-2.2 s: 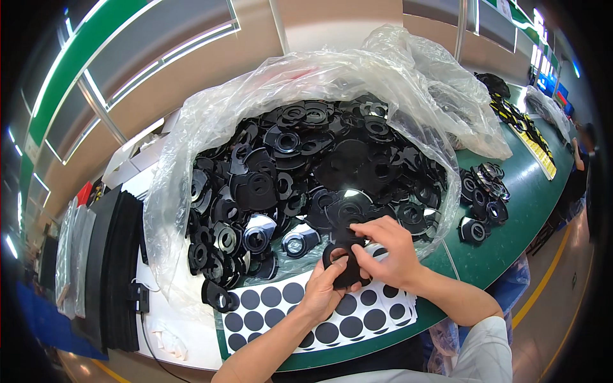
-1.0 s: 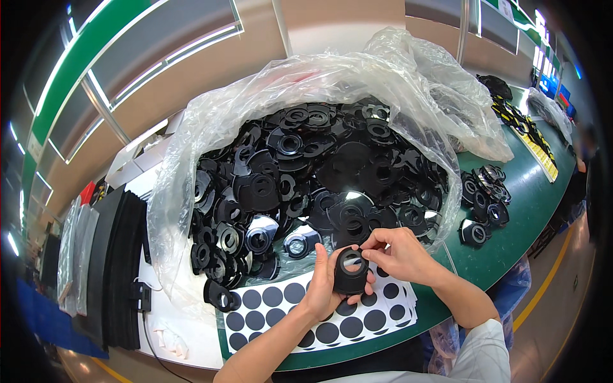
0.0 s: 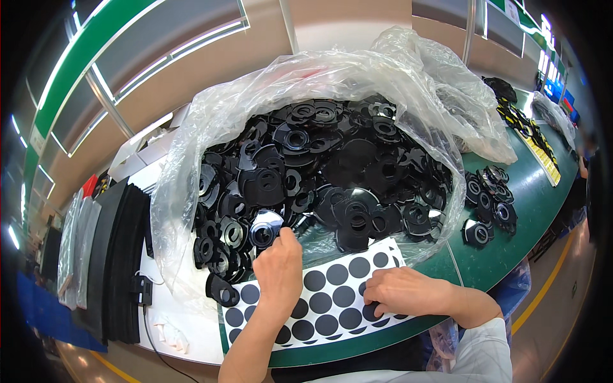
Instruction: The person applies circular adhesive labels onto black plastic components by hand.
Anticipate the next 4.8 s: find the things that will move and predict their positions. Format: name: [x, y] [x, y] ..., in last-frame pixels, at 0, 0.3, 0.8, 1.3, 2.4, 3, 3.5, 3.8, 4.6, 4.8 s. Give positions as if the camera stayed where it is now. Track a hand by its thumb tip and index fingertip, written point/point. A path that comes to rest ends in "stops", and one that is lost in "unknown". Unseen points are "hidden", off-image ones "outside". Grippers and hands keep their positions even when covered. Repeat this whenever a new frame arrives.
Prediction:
black plastic component: [301, 230] [327, 242] [350, 253] [351, 260] [351, 260] [350, 259] [359, 263] [362, 268] [423, 195] [488, 182]
black ring label: hidden [372, 312] [374, 311] [353, 249] [348, 252] [347, 251] [358, 255] hidden hidden hidden
left hand: [290, 246]/[287, 240] [312, 235]/[311, 233] [344, 252]/[350, 234] [326, 243]/[364, 245] [347, 250]/[362, 251] [348, 253]/[358, 247] [356, 256]/[368, 255] [324, 247]/[376, 258] [350, 252]/[354, 232] [297, 238]/[283, 230]
right hand: [380, 313]/[374, 301] [375, 311]/[374, 302] [382, 312]/[378, 304] [364, 245]/[365, 248] [359, 244]/[359, 248] [360, 246]/[361, 227] [365, 244]/[371, 245] [358, 255]/[381, 245] [436, 175]/[436, 172] [498, 162]/[500, 159]

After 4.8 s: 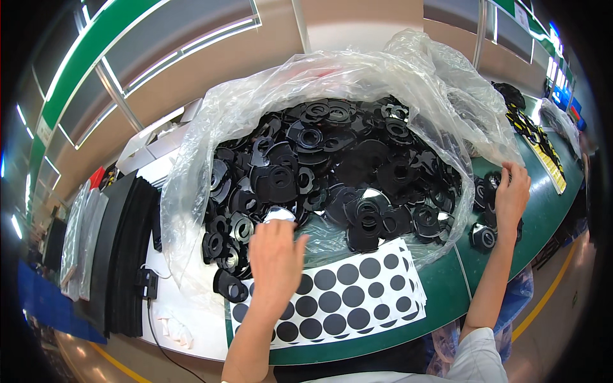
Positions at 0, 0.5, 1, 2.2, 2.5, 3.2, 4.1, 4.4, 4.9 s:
black plastic component: [280, 220] [275, 229] [311, 241] [353, 260] [353, 259] [354, 259] [354, 258] [358, 262] [367, 266]
black ring label: [370, 268] [370, 269] [372, 269] [352, 252] [352, 252] [350, 252] [349, 251] [355, 253] hidden
left hand: [305, 238]/[292, 229] [276, 235]/[264, 231] [311, 234]/[305, 241] [322, 241]/[362, 249] [322, 241]/[361, 249] [352, 255]/[357, 252] [349, 254]/[354, 245] [357, 256]/[361, 246] [331, 246]/[368, 240]
right hand: [504, 167]/[505, 164] [370, 277]/[373, 259] [371, 276]/[377, 262] [364, 249]/[370, 242] [365, 248]/[371, 244] [365, 248]/[369, 246] [370, 252]/[367, 244] [370, 246]/[363, 241] [369, 248]/[381, 249]

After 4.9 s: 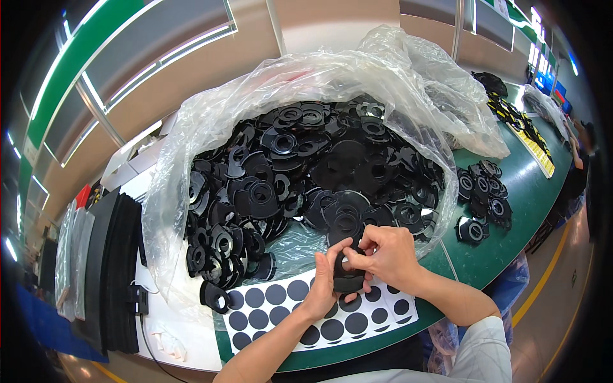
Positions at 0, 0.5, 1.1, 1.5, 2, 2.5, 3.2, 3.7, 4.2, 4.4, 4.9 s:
black plastic component: [349, 271] [347, 270] [450, 186] hidden hidden hidden hidden hidden hidden hidden hidden
black plastic component: [223, 240] [223, 240] [223, 240] [225, 238] [278, 257] [329, 260] [337, 259] stops
black ring label: hidden hidden hidden [349, 302] [353, 298] [351, 297] [338, 248] [337, 252] stops
left hand: [312, 251]/[352, 241] [308, 244]/[353, 243] [304, 251]/[293, 234] [236, 254]/[230, 251] [273, 239]/[278, 250] [334, 264]/[325, 237] [310, 249]/[344, 248] [310, 249]/[353, 250] [311, 249]/[352, 250] [311, 249]/[352, 251] [329, 250]/[350, 256]
right hand: [353, 250]/[366, 250] [360, 263]/[372, 254] [458, 163]/[464, 172] [369, 256]/[367, 248] [363, 308]/[358, 293] [360, 306]/[355, 292] [354, 246]/[354, 248] [348, 247]/[347, 251] stops

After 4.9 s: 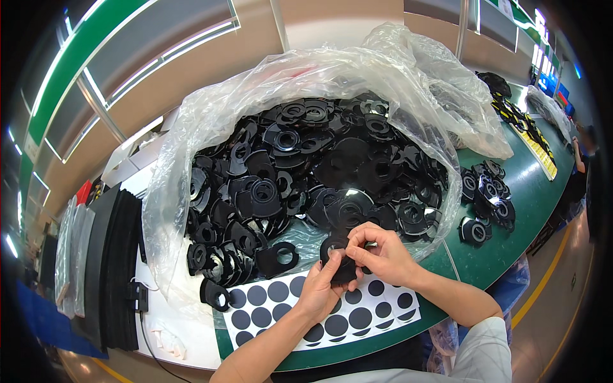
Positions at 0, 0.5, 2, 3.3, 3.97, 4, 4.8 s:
black plastic component: [338, 260] [338, 261] [352, 273] hidden hidden hidden hidden
black plastic component: [278, 259] [278, 259] [278, 259] [280, 257] [335, 260] [336, 261] [343, 268]
black ring label: hidden hidden hidden [362, 319] [358, 316] [359, 315] [340, 259]
left hand: [332, 248]/[353, 255] [338, 253]/[352, 254] [308, 245]/[360, 271] [286, 268]/[275, 244] [308, 244]/[343, 241] [308, 244]/[343, 240] [312, 247]/[352, 254]
right hand: [349, 250]/[350, 254] [356, 245]/[355, 232] [362, 272]/[380, 255] [368, 323]/[359, 309] [369, 318]/[366, 309] [370, 317]/[368, 309] [355, 255]/[359, 258]

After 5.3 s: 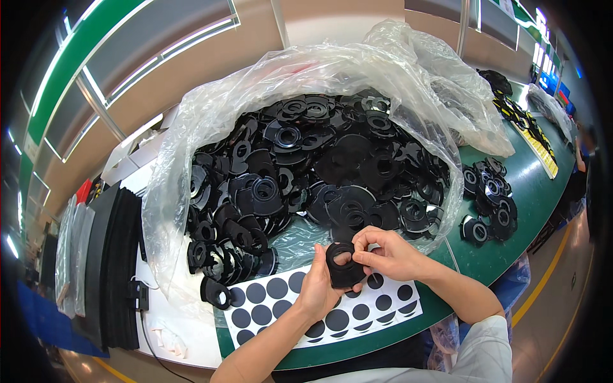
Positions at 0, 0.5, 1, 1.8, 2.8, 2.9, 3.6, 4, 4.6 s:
black plastic component: [345, 265] [344, 265] [344, 265] [349, 265] [355, 270] [354, 271] [489, 193] hidden hidden
black plastic component: [349, 222] [349, 222] [349, 222] [349, 222] [349, 222] [349, 222] [349, 222] [351, 218] [319, 253]
left hand: [314, 243]/[353, 250] [314, 243]/[353, 252] [342, 255]/[347, 248] [349, 262]/[346, 241] [321, 241]/[354, 237] [323, 241]/[355, 238] [334, 247]/[336, 241] [365, 236]/[348, 210] [289, 238]/[329, 234]
right hand: [356, 258]/[359, 260] [355, 258]/[358, 260] [354, 257]/[358, 258] [359, 245]/[355, 245] [364, 266]/[376, 250] [366, 263]/[372, 251] [498, 160]/[500, 159] [369, 294]/[368, 285] [362, 274]/[359, 259]

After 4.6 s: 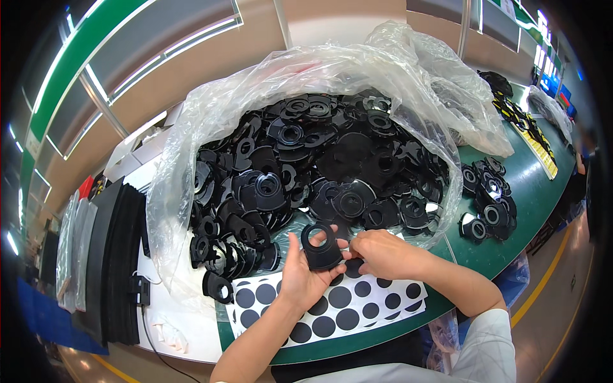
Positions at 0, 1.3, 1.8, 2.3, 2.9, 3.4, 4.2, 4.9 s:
black plastic component: [321, 247] [334, 253] [334, 252] [333, 253] [334, 253] [345, 260] [398, 202] hidden
black ring label: [354, 267] [332, 243] [331, 244] [330, 245] [331, 246] hidden hidden hidden
left hand: [291, 233]/[330, 230] [305, 238]/[344, 242] [306, 237]/[344, 242] [331, 247]/[344, 245] [334, 248]/[339, 237] [325, 244]/[348, 233] [342, 247]/[345, 223] [243, 229]/[244, 217]
right hand: [363, 270]/[360, 255] [346, 239]/[355, 232] [345, 239]/[356, 234] [345, 242]/[357, 236] [352, 239]/[343, 229] [351, 243]/[363, 246] [412, 178]/[409, 174] [350, 306]/[341, 289]

